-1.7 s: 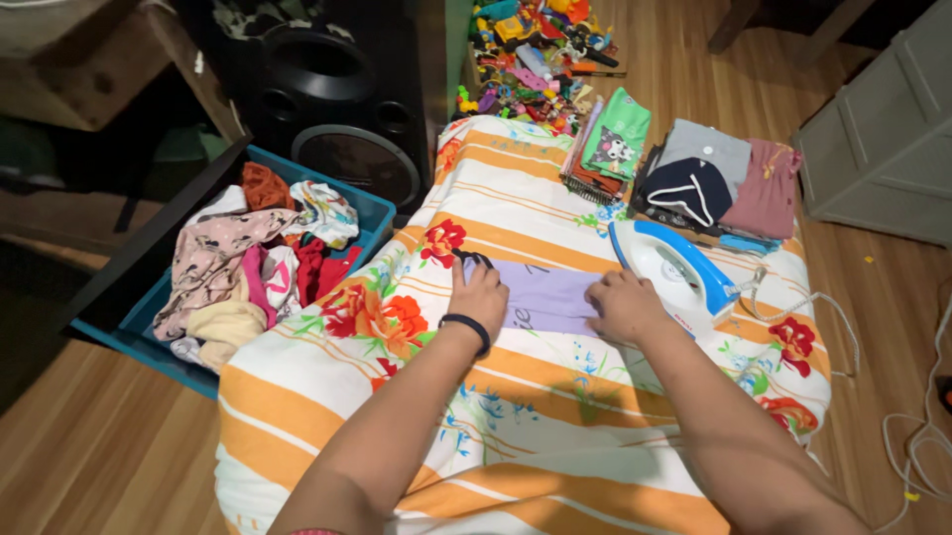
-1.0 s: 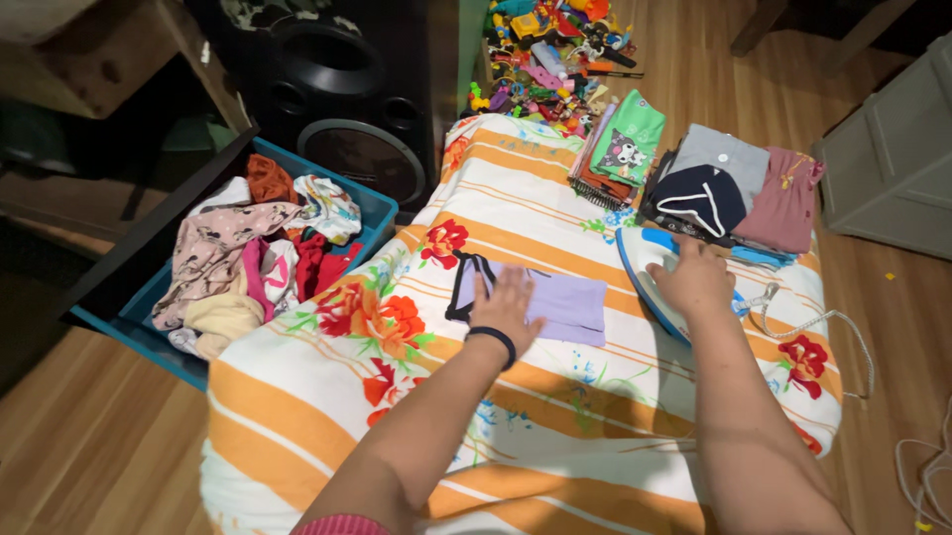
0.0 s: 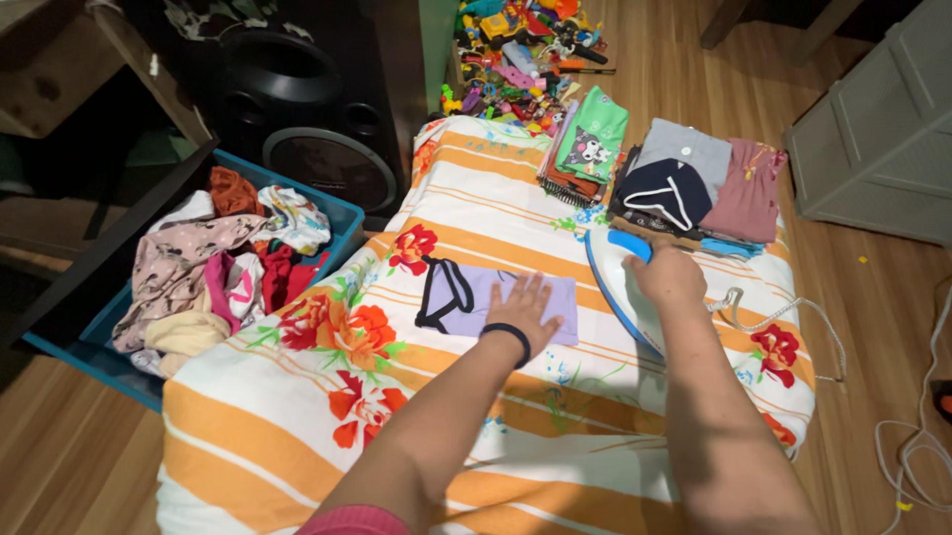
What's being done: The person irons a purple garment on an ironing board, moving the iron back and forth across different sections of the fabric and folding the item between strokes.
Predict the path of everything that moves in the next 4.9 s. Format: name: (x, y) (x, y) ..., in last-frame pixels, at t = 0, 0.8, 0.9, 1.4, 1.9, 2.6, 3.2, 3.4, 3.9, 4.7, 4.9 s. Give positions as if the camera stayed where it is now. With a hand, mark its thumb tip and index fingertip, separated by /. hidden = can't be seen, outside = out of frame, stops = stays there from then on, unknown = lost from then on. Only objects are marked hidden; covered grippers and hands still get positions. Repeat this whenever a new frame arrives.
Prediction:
blue and white clothes iron: (640, 285) (529, 329) (525, 329) (531, 316) (601, 323) (578, 318) (560, 321) (563, 323) (553, 319) (540, 311) (534, 305)
left hand: (560, 319)/(548, 282) (469, 300)/(459, 267) (470, 301)/(458, 267) (470, 301)/(457, 266) (474, 307)/(464, 281) (476, 308)/(474, 296) (476, 307)/(480, 285) (478, 306)/(480, 288) (475, 302)/(470, 269) stops
right hand: (626, 260)/(650, 252) (513, 304)/(517, 275) (503, 302)/(510, 273) (504, 291)/(516, 262) (581, 314)/(586, 280) (533, 310)/(556, 289) (514, 318)/(536, 295) (517, 312)/(543, 292) (514, 279)/(547, 276) (502, 272)/(534, 268) (498, 260)/(529, 263)

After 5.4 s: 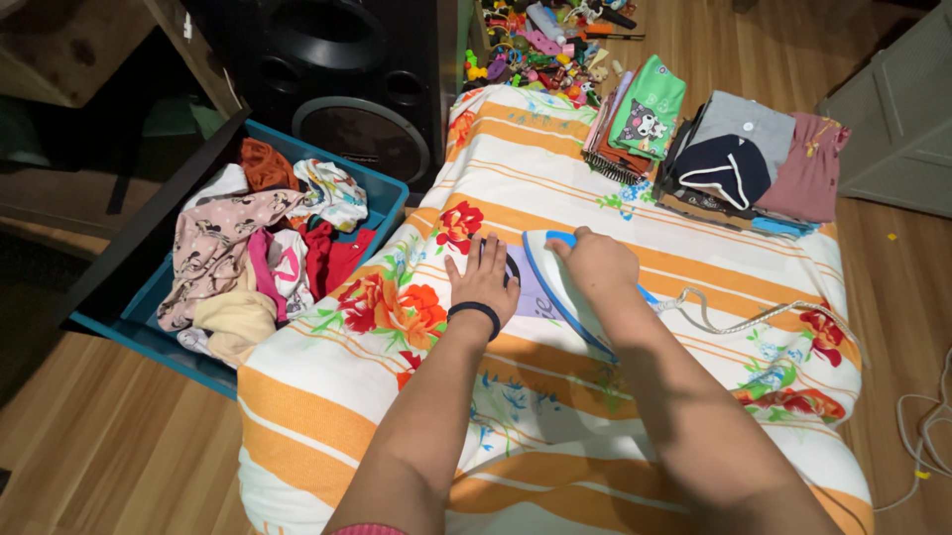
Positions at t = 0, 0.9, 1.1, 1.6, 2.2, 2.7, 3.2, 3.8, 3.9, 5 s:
purple garment with black trim: (533, 288) (561, 288) (554, 287) (555, 286) (520, 280) (521, 281) (520, 285) (490, 283) stops
blue and white clothes iron: (586, 290) (673, 318) (666, 316) (679, 316) (677, 312) (676, 312) (674, 311) (564, 312) (551, 319) (539, 296)
left hand: (513, 282)/(499, 242) (579, 316)/(565, 267) (616, 329)/(596, 281) (616, 299)/(605, 272) (473, 263)/(485, 261) (489, 280)/(466, 256) (538, 278)/(529, 248) (489, 278)/(467, 245) (485, 282)/(466, 249) (490, 305)/(465, 260)
right hand: (548, 244)/(580, 245) (649, 265)/(686, 267) (647, 264)/(680, 266) (655, 265)/(683, 275) (655, 263)/(683, 270) (653, 261)/(683, 269) (656, 258)/(688, 254) (545, 264)/(556, 247) (524, 274)/(538, 255) (493, 256)/(514, 237)

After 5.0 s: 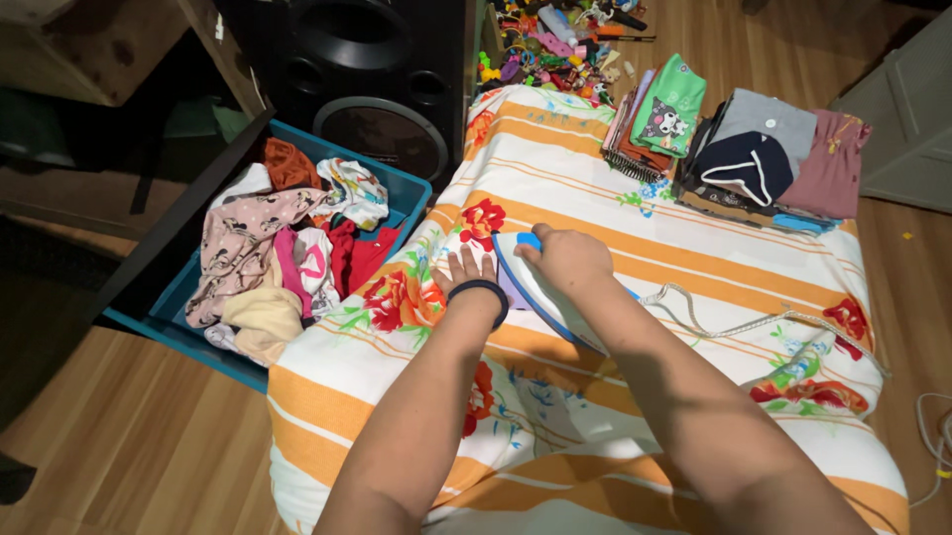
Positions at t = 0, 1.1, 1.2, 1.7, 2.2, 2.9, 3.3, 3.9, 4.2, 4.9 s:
blue and white clothes iron: (562, 291) (551, 299) (557, 305) (555, 310) (552, 302) (567, 315) (595, 276) (586, 292) (596, 307) (584, 292)
left hand: (511, 301)/(485, 257) (489, 310)/(489, 298) (491, 305)/(490, 295) (493, 301)/(490, 296) (499, 296)/(494, 294) (515, 287)/(493, 283) (513, 288)/(492, 280) (502, 289)/(489, 285) (490, 289)/(489, 289) (512, 287)/(490, 280)
right hand: (518, 251)/(536, 234) (518, 256)/(544, 247) (520, 265)/(547, 256) (519, 266)/(546, 259) (516, 257)/(543, 249) (530, 275)/(556, 261) (550, 256)/(565, 229) (543, 263)/(559, 242) (557, 306)/(563, 277) (543, 258)/(565, 240)

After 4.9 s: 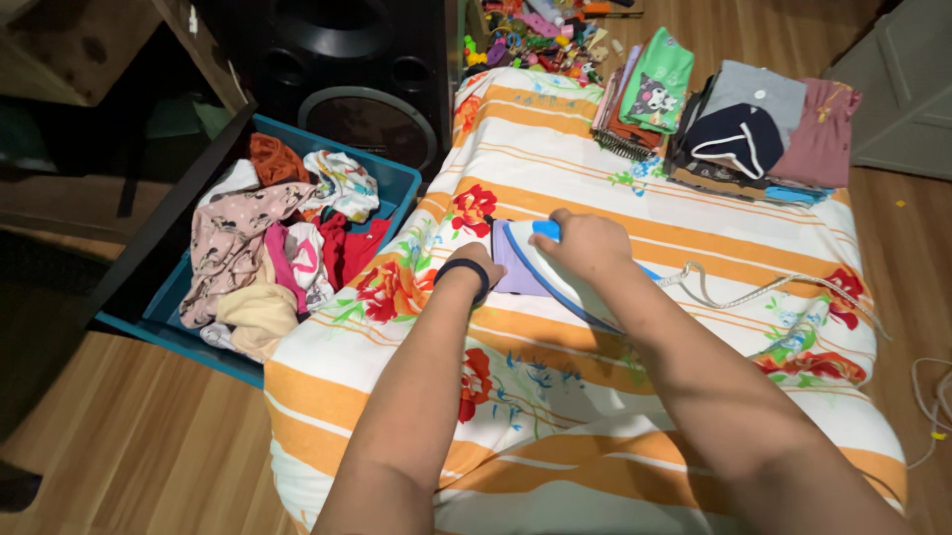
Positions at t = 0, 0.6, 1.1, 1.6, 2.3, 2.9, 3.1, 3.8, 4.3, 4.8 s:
purple garment with black trim: (518, 263) (514, 254) (535, 261) (540, 249) (539, 258) (528, 258) (528, 258) (528, 258) (528, 258) (537, 257)
blue and white clothes iron: (577, 273) (586, 274) (622, 292) (625, 295) (628, 290) (595, 273) (595, 269) (577, 279) (611, 300) (667, 299)
left hand: (505, 271)/(484, 265) (530, 291)/(533, 265) (529, 279)/(538, 263) (531, 260)/(534, 254) (513, 257)/(490, 242) (519, 269)/(493, 261) (515, 272)/(490, 262) (489, 252)/(482, 251) (515, 268)/(491, 266) (514, 269)/(498, 268)
right hand: (534, 241)/(557, 221) (552, 224)/(587, 218) (590, 237)/(625, 233) (593, 244)/(628, 240) (590, 235)/(620, 234) (556, 227)/(586, 222) (549, 247)/(567, 223) (521, 270)/(537, 236) (566, 306)/(572, 269) (618, 271)/(644, 253)

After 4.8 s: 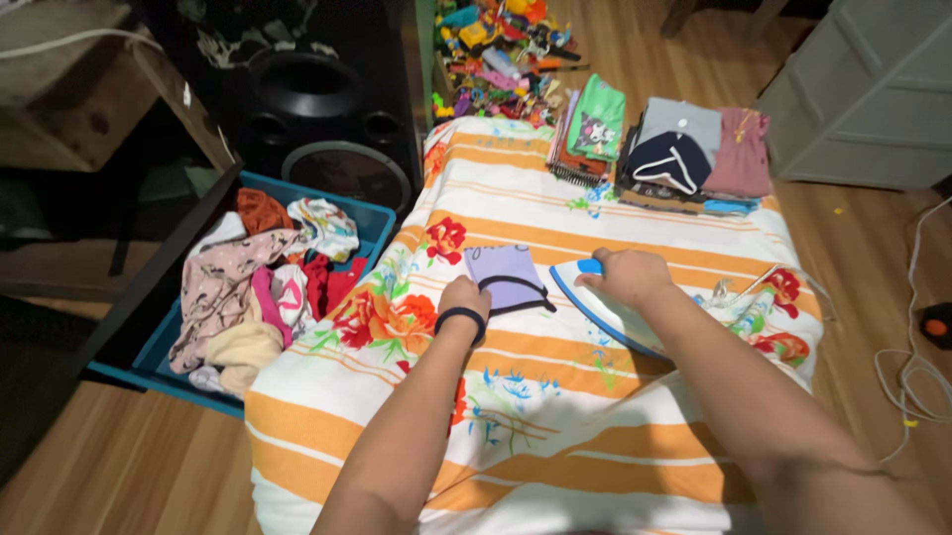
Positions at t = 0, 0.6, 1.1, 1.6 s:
purple garment with black trim: (506, 278) (545, 207) (572, 177) (527, 177)
left hand: (486, 291)/(472, 292) (539, 198)/(546, 191) (541, 185)/(546, 176) (502, 188)/(504, 183)
right hand: (576, 282)/(599, 264) (591, 206)/(592, 207) (588, 184)/(606, 169) (546, 183)/(548, 177)

